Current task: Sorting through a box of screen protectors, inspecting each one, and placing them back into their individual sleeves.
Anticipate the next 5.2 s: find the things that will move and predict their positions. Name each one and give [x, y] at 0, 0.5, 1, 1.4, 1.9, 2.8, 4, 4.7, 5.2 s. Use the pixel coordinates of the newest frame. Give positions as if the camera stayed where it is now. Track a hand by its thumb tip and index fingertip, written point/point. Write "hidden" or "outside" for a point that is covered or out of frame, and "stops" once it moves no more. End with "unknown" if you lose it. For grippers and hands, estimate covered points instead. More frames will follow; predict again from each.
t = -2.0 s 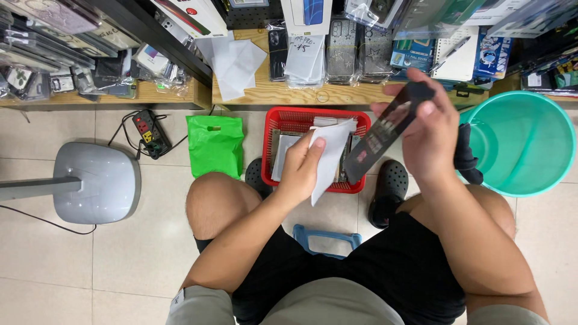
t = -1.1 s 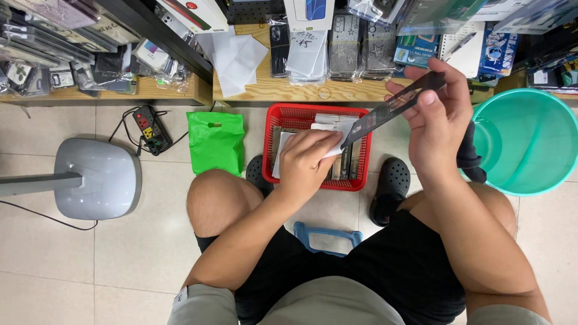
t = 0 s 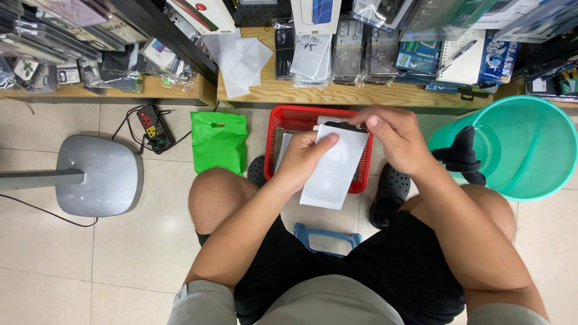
white paper sleeve: [334, 167] [316, 144] [324, 157] [319, 156] stops
black screen protector: hidden hidden hidden hidden hidden hidden [312, 133] [363, 199] [431, 162]
white paper sleeve: [284, 149] [284, 149] [284, 149] [284, 149] [285, 147] [285, 140] [318, 199] [346, 250] [352, 248]
left hand: [339, 135]/[338, 148] [309, 113]/[314, 112] [273, 115]/[271, 109] [268, 117]/[256, 103] [252, 113]/[241, 100] [259, 131]/[306, 118] [284, 184]/[351, 180] [318, 201]/[383, 237] [333, 216]/[387, 231]
right hand: [371, 116]/[350, 123] [333, 139]/[330, 137] [334, 156]/[337, 150] [335, 157]/[338, 151] [289, 165]/[296, 163] [305, 149]/[307, 149] [324, 228]/[328, 223] [409, 220]/[347, 171] [530, 132]/[470, 96]

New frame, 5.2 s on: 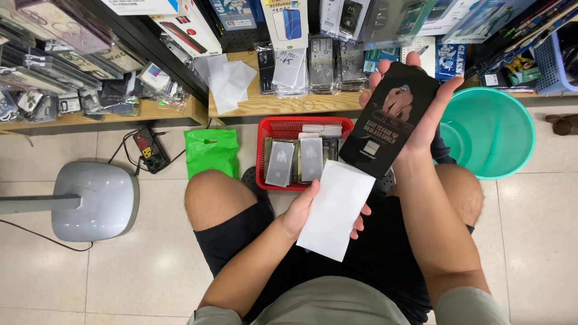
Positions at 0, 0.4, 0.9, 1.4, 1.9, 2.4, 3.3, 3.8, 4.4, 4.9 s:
black screen protector: [389, 120] [338, 157] [320, 173] [311, 171] [298, 164] [310, 170] [306, 169] [312, 170] [287, 155] [285, 159]
white paper sleeve: [335, 210] [333, 216] [320, 172] [313, 170] [299, 162] [311, 164] [306, 165] [311, 167] [282, 155] [283, 157]
left hand: [315, 181]/[365, 193] [310, 145]/[362, 156] [294, 140]/[340, 150] [286, 135]/[327, 145] [269, 136]/[309, 138] [292, 142]/[326, 146] [282, 142]/[322, 145] [290, 144]/[325, 143] [254, 137]/[298, 130] [253, 133]/[300, 130]
right hand: [457, 81]/[409, 60] [380, 107]/[335, 99] [368, 128]/[335, 111] [329, 163]/[315, 120] [317, 209]/[300, 170] [334, 187]/[322, 140] [325, 203]/[313, 158] [306, 213]/[294, 172] [302, 239]/[284, 207] [329, 229]/[312, 194]

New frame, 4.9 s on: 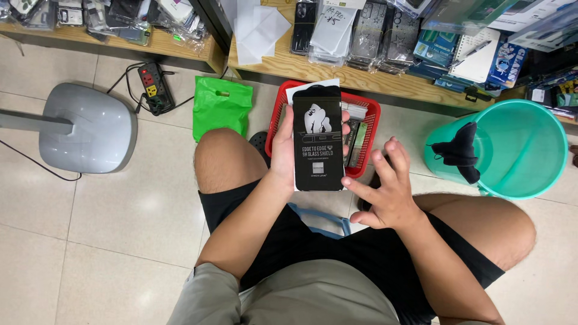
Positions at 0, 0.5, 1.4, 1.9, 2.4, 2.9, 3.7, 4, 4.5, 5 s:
black screen protector: [318, 138] [344, 167] [348, 166] [347, 168] [337, 159] [319, 138] [359, 151] [377, 150] [436, 148] [427, 144]
white paper sleeve: [314, 135] [344, 161] [347, 160] [339, 174] [330, 166] [306, 124] [326, 146] [327, 145] [312, 134] [316, 138]
left hand: [289, 101]/[343, 110] [323, 130]/[362, 142] [342, 144]/[364, 139] [360, 139]/[358, 125] [354, 127]/[347, 123] [307, 109]/[330, 111] [325, 133]/[332, 122] [326, 132]/[335, 123] [311, 121]/[328, 108] [318, 124]/[331, 113]
right hand: [350, 224]/[341, 184] [370, 208]/[365, 160] [379, 171]/[378, 121] [343, 175]/[355, 131] [331, 195]/[331, 158] [330, 220]/[322, 186] [370, 166]/[361, 125] [407, 156]/[378, 120] [473, 153]/[412, 137] [460, 146]/[412, 126]

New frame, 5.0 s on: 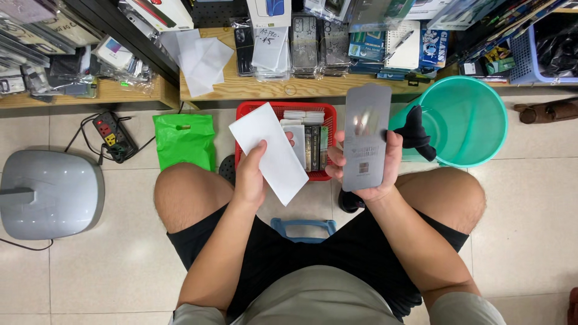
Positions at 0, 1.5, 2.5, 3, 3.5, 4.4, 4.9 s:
black screen protector: [366, 137] [353, 125] [352, 127] [318, 137] hidden hidden hidden
white paper sleeve: [268, 153] [294, 146] [319, 157] [313, 175] [308, 176] [313, 141] [294, 148]
left hand: [265, 140]/[277, 127] [289, 144]/[285, 158] [315, 159]/[316, 157] [317, 155]/[309, 170] [313, 155]/[308, 166] [219, 140]/[215, 129] [216, 142]/[212, 132]
right hand: [395, 133]/[348, 125] [356, 143]/[368, 99] [333, 140]/[394, 96] [337, 134]/[326, 133] [323, 141]/[316, 141] [315, 152]/[317, 146] [294, 165]/[301, 152]

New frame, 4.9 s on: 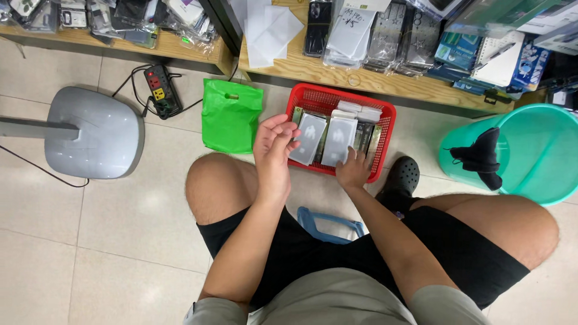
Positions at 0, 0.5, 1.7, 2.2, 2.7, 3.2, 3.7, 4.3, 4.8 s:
white paper sleeve: [308, 138] [308, 138] [308, 138] [308, 138] [308, 134] [313, 136] [345, 100] [387, 129] [389, 128]
left hand: [289, 130]/[285, 117] [303, 136]/[302, 126] [305, 145]/[304, 134] [291, 144]/[291, 135] [284, 143]/[272, 124] [288, 140]/[279, 123] [299, 128]/[291, 110] [360, 105]/[420, 109] [367, 100]/[431, 116]
right hand: [340, 161]/[350, 149] [333, 162]/[342, 147] [322, 139]/[322, 138] [322, 146]/[320, 147] [299, 147]/[322, 140] [314, 147]/[322, 146] [350, 123]/[347, 119] [375, 172]/[373, 167] [380, 170]/[377, 167]

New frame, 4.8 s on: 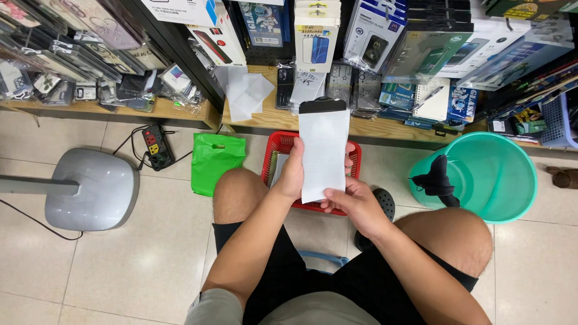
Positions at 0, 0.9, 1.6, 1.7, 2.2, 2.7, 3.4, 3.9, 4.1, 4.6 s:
black screen protector: [322, 107] [392, 175] [358, 192] [355, 195] [344, 191] [340, 191] [307, 167] [334, 183] [341, 188] [322, 172]
white paper sleeve: [323, 155] [392, 214] [369, 225] [361, 227] [346, 183] [348, 183] [316, 162] [347, 171] [355, 178] [332, 163]
left hand: [296, 134]/[351, 143] [341, 187]/[390, 221] [333, 167]/[382, 201] [334, 166]/[380, 197] [325, 163]/[369, 191] [322, 169]/[361, 187] [282, 150]/[327, 154] [314, 164]/[353, 174] [327, 169]/[362, 183] [301, 151]/[340, 160]
right hand: [326, 192]/[325, 190] [439, 177]/[399, 137] [402, 154]/[371, 138] [397, 155]/[365, 141] [392, 173]/[375, 133] [363, 201]/[367, 149] [317, 243]/[303, 209] [360, 193]/[370, 149] [353, 187]/[363, 143] [314, 235]/[304, 195]

